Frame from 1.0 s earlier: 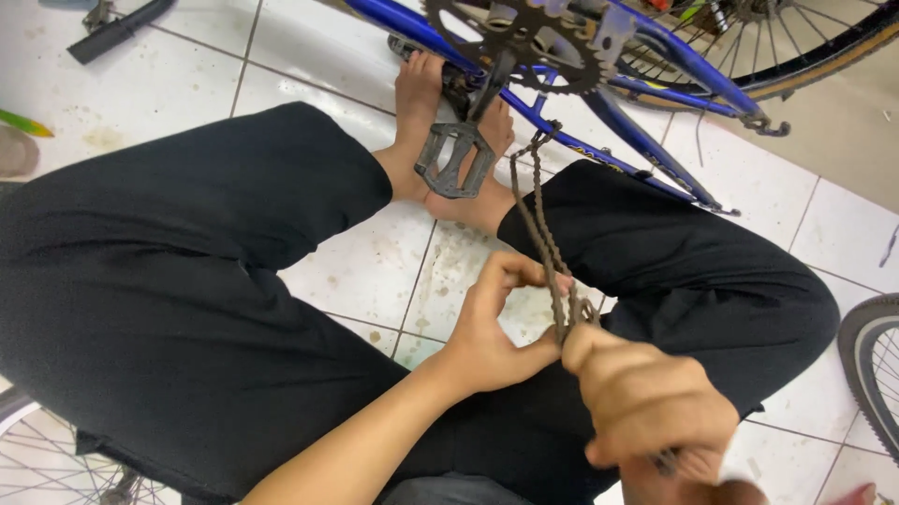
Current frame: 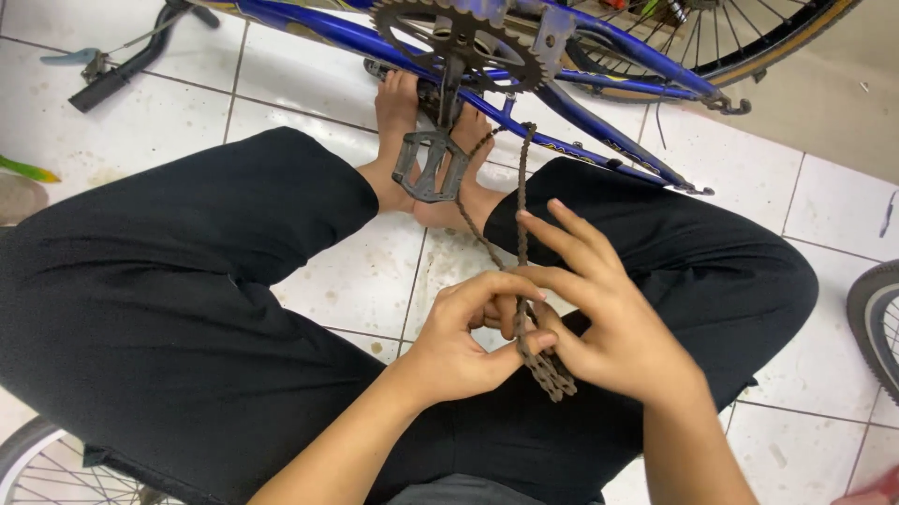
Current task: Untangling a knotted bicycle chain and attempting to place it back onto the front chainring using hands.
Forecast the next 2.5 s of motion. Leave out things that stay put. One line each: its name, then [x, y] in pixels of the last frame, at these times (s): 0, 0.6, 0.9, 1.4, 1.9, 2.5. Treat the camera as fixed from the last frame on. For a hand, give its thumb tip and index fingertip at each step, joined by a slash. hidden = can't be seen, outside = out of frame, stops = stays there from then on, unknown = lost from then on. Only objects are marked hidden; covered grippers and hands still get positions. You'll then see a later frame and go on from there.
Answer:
rusty bicycle chain: [523, 267] [523, 249] [536, 237] [534, 244] [515, 227] [519, 212]
left hand: [551, 340]/[543, 301] [511, 275]/[533, 260] [540, 284]/[520, 218] [530, 283]/[518, 275] [521, 294]/[526, 302] [511, 297]/[541, 309]
right hand: [532, 305]/[508, 277] [545, 203]/[536, 190] [604, 181]/[595, 186] [596, 258]/[604, 250] [495, 315]/[519, 300] [449, 292]/[480, 281]

